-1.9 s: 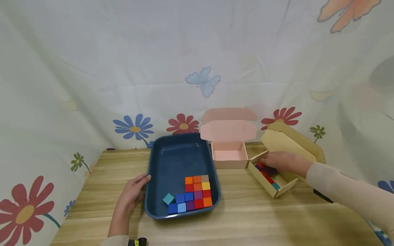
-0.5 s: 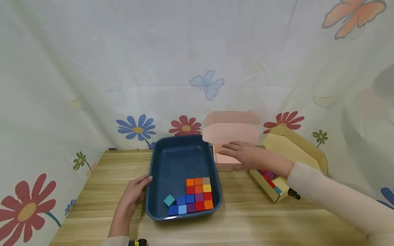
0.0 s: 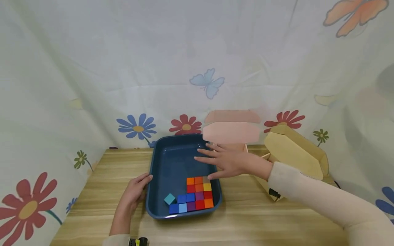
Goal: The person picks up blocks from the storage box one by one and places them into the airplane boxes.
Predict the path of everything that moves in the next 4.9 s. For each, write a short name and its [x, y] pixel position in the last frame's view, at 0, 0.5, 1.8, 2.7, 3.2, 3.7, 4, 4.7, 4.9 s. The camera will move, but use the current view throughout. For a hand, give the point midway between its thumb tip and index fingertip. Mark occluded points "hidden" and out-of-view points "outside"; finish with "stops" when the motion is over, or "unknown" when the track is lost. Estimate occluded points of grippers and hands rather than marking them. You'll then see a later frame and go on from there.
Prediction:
teal block: [169, 199] [169, 199] [169, 200] [169, 199] [176, 189] [187, 181] [198, 175] [242, 163] [250, 163]
right hand: [198, 167] [174, 182] [166, 205] [165, 202] [172, 192] [182, 184] [193, 179] [235, 165] [243, 165]

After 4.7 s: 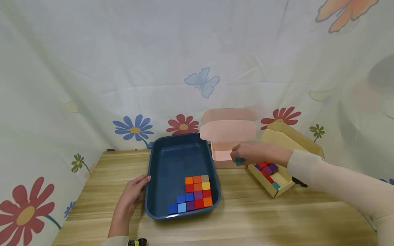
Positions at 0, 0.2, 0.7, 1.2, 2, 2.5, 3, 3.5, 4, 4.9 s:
teal block: [239, 161] [248, 161] [260, 163] [273, 171] [273, 177] stops
right hand: [233, 164] [241, 163] [254, 165] [265, 172] [263, 174] unknown

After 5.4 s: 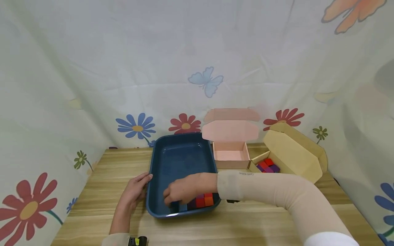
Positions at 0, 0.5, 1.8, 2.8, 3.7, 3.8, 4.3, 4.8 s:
dark blue block: [175, 205] [187, 191] [240, 163] [279, 173] [281, 173] stops
right hand: [171, 202] [182, 190] [234, 164] [272, 169] [267, 169] [267, 168] [238, 157] [217, 161]

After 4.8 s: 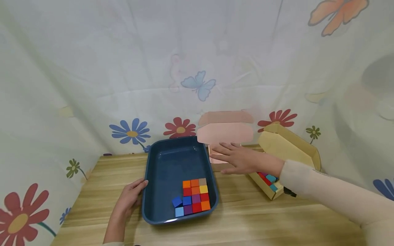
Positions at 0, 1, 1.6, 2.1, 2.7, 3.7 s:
dark blue block: [177, 202] [177, 202] [176, 203] hidden hidden [195, 180]
right hand: [212, 163] [165, 199] [172, 209] [177, 208] [175, 206] [192, 182]

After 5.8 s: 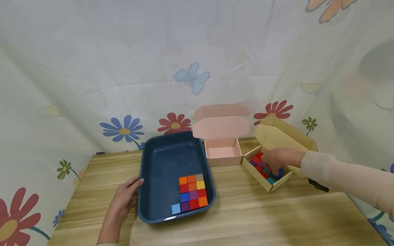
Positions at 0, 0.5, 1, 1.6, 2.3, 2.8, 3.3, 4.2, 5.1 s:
light blue block: [176, 209] [176, 209] [176, 209] [176, 209] [176, 209] [176, 209] [176, 209] [176, 208] [180, 192]
right hand: [269, 171] [266, 174] [257, 166] [231, 153] [198, 158] [170, 179] [160, 194] [175, 212] [176, 195]

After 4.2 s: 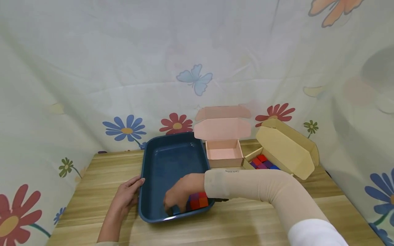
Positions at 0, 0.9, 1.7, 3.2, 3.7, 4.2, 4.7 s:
light blue block: [175, 209] [180, 193] [213, 167] hidden [282, 176] stops
right hand: [175, 213] [177, 195] [207, 169] unknown

